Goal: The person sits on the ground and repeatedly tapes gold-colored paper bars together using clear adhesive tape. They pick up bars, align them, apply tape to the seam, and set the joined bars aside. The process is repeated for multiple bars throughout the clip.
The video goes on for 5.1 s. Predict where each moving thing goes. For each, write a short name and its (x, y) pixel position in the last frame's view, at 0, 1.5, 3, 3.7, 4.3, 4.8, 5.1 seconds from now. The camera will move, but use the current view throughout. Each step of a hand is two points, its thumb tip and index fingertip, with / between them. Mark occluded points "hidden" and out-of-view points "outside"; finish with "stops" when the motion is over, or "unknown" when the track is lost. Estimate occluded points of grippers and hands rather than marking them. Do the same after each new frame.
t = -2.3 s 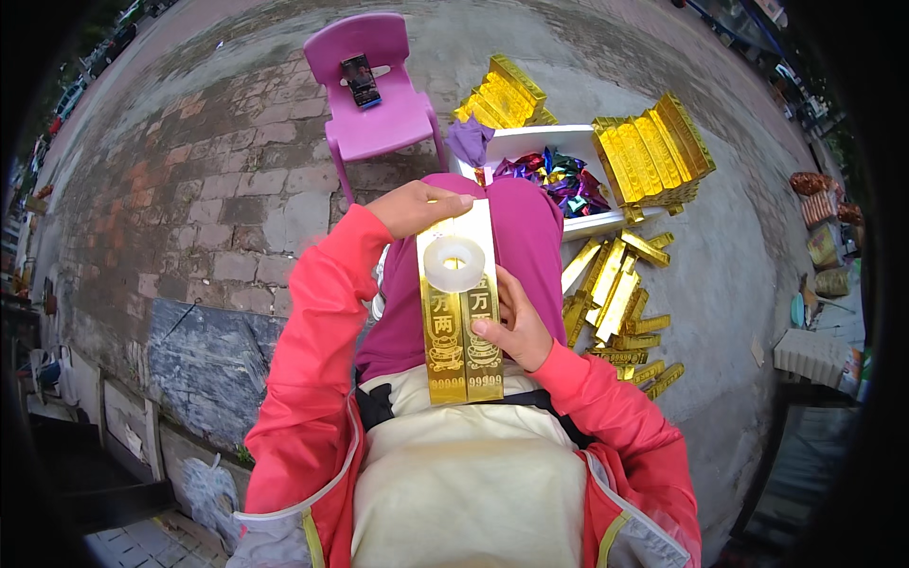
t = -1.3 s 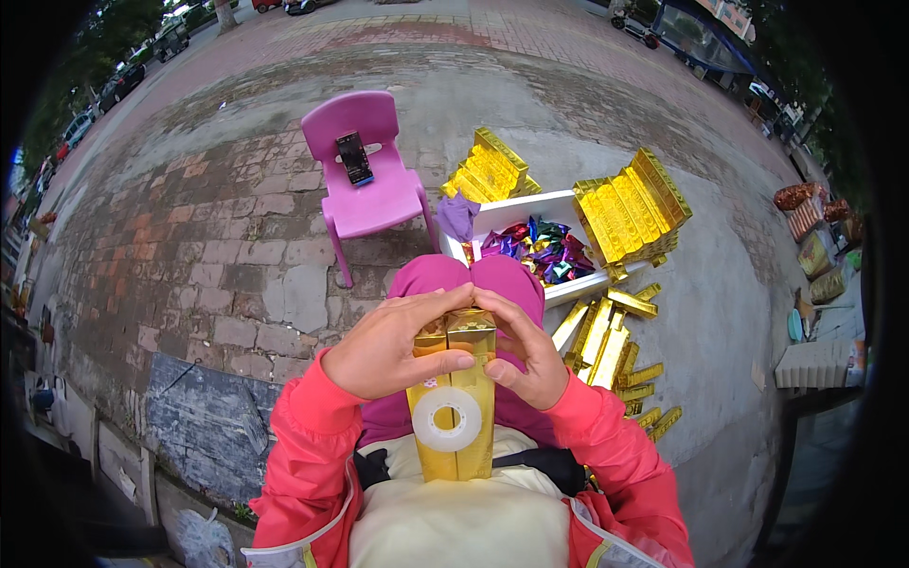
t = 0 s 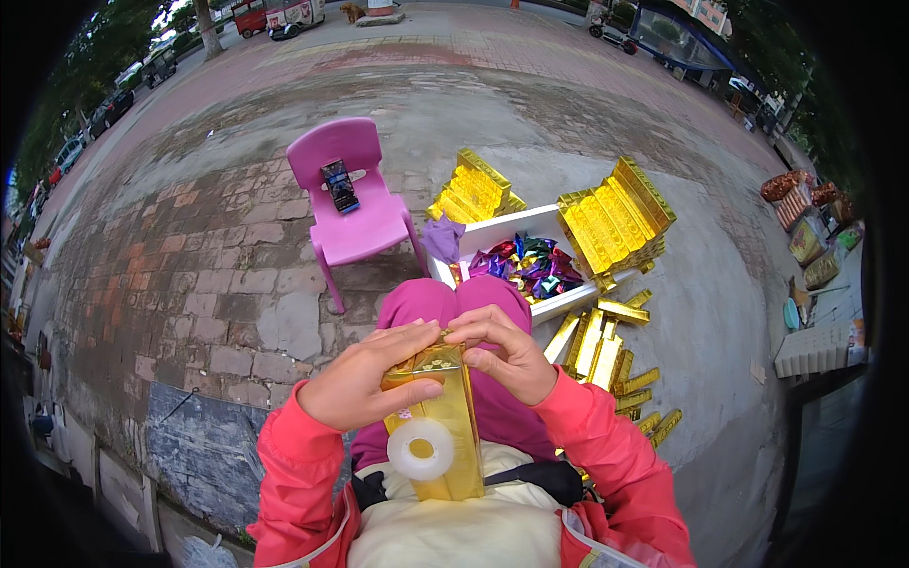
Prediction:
roll of clear tape: (420, 449) (421, 398) (516, 363) (489, 348) (468, 343) (468, 346) (461, 342)
left hand: (436, 393)/(436, 330) (432, 335)/(440, 317) (438, 351)/(446, 323) (416, 366)/(430, 329) stops
right hand: (465, 358)/(446, 337) (468, 462)/(469, 414) (503, 375)/(508, 355) (472, 363)/(478, 345) (457, 357)/(464, 333) (465, 359)/(453, 340) (456, 358)/(452, 327)

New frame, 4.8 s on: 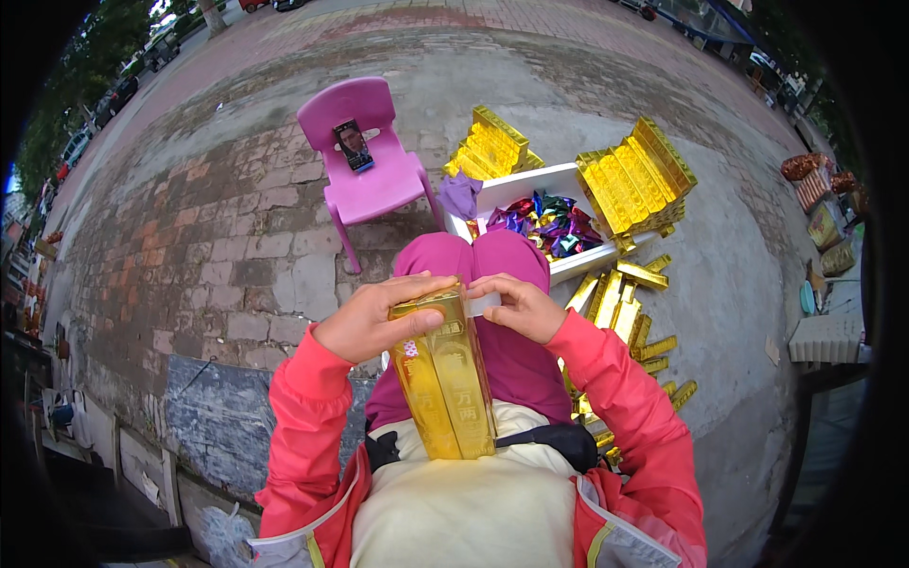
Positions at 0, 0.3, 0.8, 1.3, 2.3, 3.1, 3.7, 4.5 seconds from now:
bundle of gold paper bars: (446, 376) (443, 376) (439, 373) (434, 375) (436, 361) (442, 367) (429, 367) (419, 351)
roll of clear tape: (484, 302) (478, 298) (474, 314) (475, 312) (473, 289) (502, 326) (486, 327) (441, 282)
left hand: (436, 320)/(450, 283) (433, 318)/(447, 281) (426, 316)/(440, 280) (433, 307)/(449, 279) (411, 299)/(423, 243) (467, 281)/(473, 259) (410, 338)/(432, 280) (386, 282)/(396, 258)
right hand: (482, 315)/(470, 296) (473, 315)/(468, 282) (462, 392)/(466, 314) (424, 416)/(423, 345) (474, 351)/(426, 344) (440, 386)/(460, 335) (444, 402)/(449, 330) (471, 400)/(476, 378)

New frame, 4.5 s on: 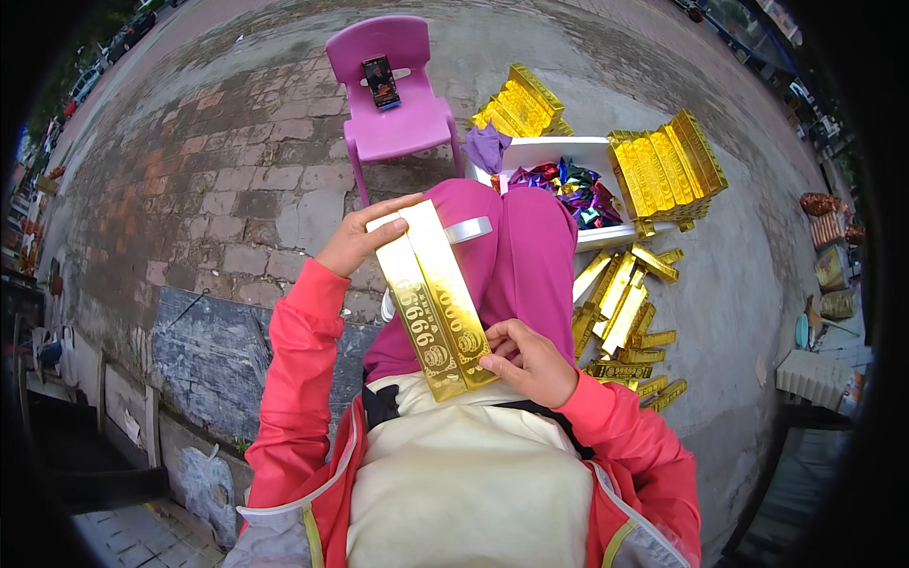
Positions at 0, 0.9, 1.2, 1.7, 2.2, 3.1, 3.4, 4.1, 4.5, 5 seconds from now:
bundle of gold paper bars: (433, 301) (445, 319) (437, 320) (447, 321) (445, 321) (440, 318) (461, 308) (463, 313) (420, 277) (430, 306)
roll of clear tape: (467, 230) (504, 269) (489, 277) (485, 258) (491, 253) (504, 249) (522, 271) (519, 285) (427, 355) (462, 334)
left hand: (408, 222)/(420, 199) (427, 254)/(449, 218) (398, 280)/(426, 234) (405, 292)/(437, 244) (412, 297)/(445, 251) (409, 301)/(447, 246) (444, 267)/(462, 193) (455, 281)/(440, 165) (394, 315)/(381, 209) (419, 334)/(501, 241)
right hand: (480, 361)/(488, 337) (505, 293)/(508, 246) (481, 304)/(473, 256) (468, 278)/(473, 232) (480, 265)/(481, 230) (469, 261)/(423, 258) (465, 270)/(460, 268) (483, 316)/(525, 234) (409, 385)/(435, 345) (450, 377)/(467, 331)

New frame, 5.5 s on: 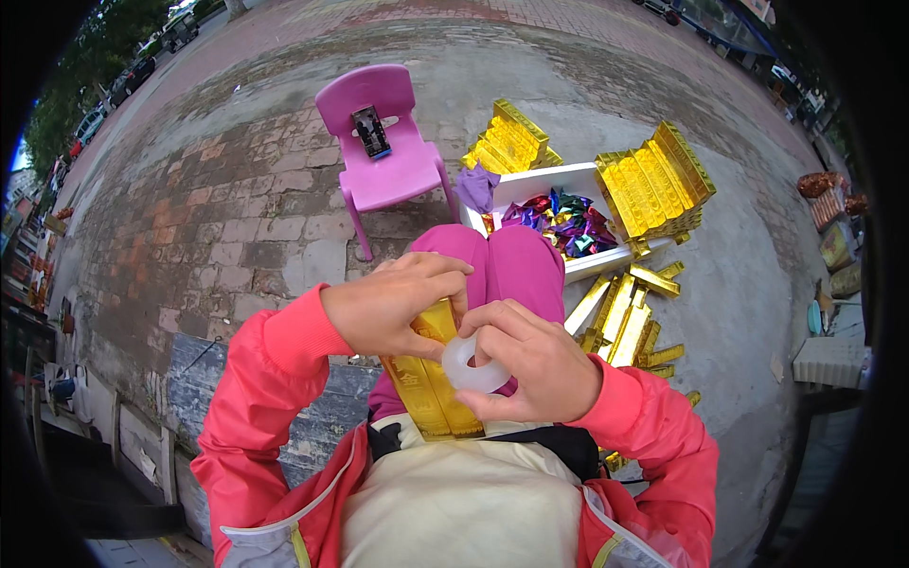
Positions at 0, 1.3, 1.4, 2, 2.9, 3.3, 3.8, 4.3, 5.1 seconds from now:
bundle of gold paper bars: (429, 369) (462, 474) (460, 474) (445, 469) (423, 441) (442, 438) (470, 471) (453, 376) (463, 359)
roll of clear tape: (476, 362) hidden hidden (529, 468) (635, 489) (645, 494) (641, 413) (587, 345) (545, 297)
left hand: (439, 354)/(452, 313) (416, 508)/(442, 487) (421, 500)/(446, 486) (365, 507)/(389, 503) (437, 537)/outside (425, 536)/outside (424, 510)/(455, 492) (424, 384)/(466, 298) (463, 269)/(473, 260)
right hand: (473, 389)/(491, 356) outside outside (496, 514)/(510, 503) outside (562, 558)/(589, 556) (591, 454)/(626, 457) (451, 323)/(433, 321) (543, 268)/(534, 271)

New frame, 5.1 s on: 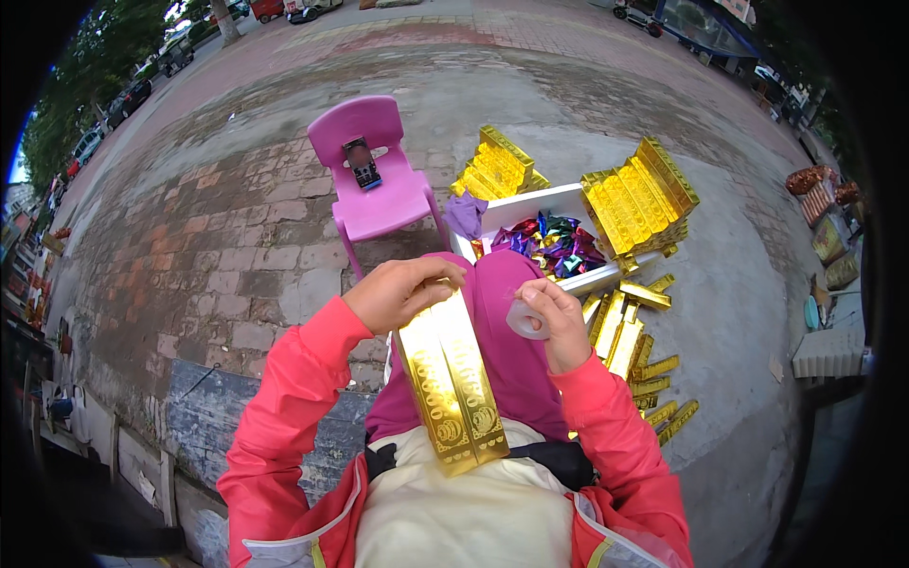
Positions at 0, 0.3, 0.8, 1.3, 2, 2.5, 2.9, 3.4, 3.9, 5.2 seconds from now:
bundle of gold paper bars: (450, 381) (429, 379) (433, 371) (433, 371) (448, 338) (494, 362) (472, 366) (454, 370) (460, 375) (452, 373)
roll of clear tape: (530, 318) (525, 322) (539, 315) (560, 316) (546, 377) (558, 391) (583, 364) (540, 360) (523, 399) (545, 359)
left hand: (449, 295)/(459, 286) (465, 288)/(468, 279) (513, 299)/(507, 290) (436, 300)/(393, 238) (358, 378)/(415, 328) (484, 418)/(459, 299) (475, 422)/(426, 294) (458, 374)/(461, 298) (471, 394)/(469, 302) (461, 348)/(471, 295)
right hand: (526, 291)/(518, 294) (521, 297)/(511, 302) (534, 294)/(527, 295) (536, 308)/(543, 303) (552, 350)/(549, 349) (565, 360)/(561, 363) (601, 339)/(594, 343) (550, 336)/(546, 336) (530, 402)/(534, 391) (524, 364)/(526, 357)

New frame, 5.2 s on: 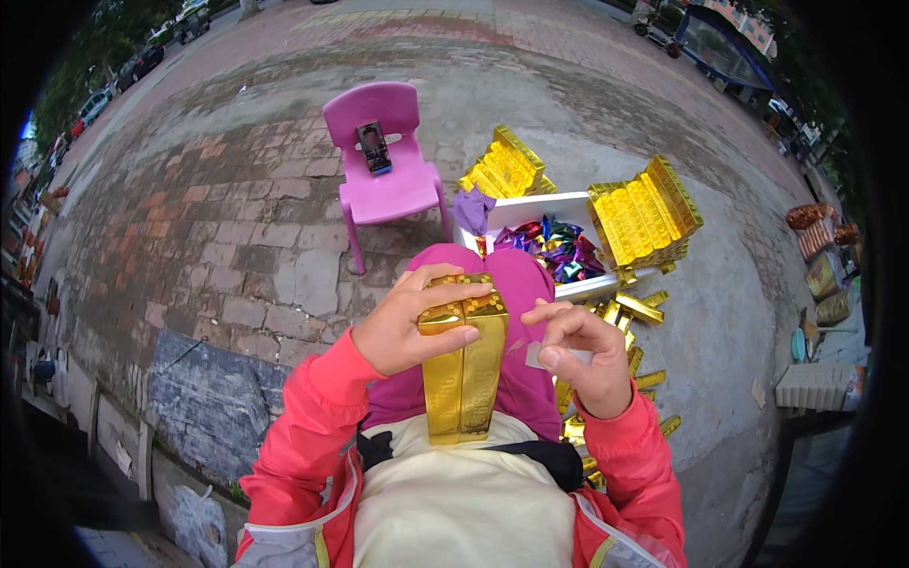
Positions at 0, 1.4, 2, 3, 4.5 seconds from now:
bundle of gold paper bars: (460, 364) (459, 366) (460, 364) (441, 379) (480, 364)
roll of clear tape: (557, 356) (508, 349) (560, 323) (504, 319) (476, 308)
left hand: (471, 340)/(484, 288) (466, 324)/(476, 281) (461, 353)/(477, 290) (380, 314)/(444, 269) (486, 274)/(492, 262)
right hand: (536, 360)/(538, 353) (488, 355)/(505, 322) (545, 344)/(554, 318) (492, 336)/(495, 301) (486, 310)/(498, 289)

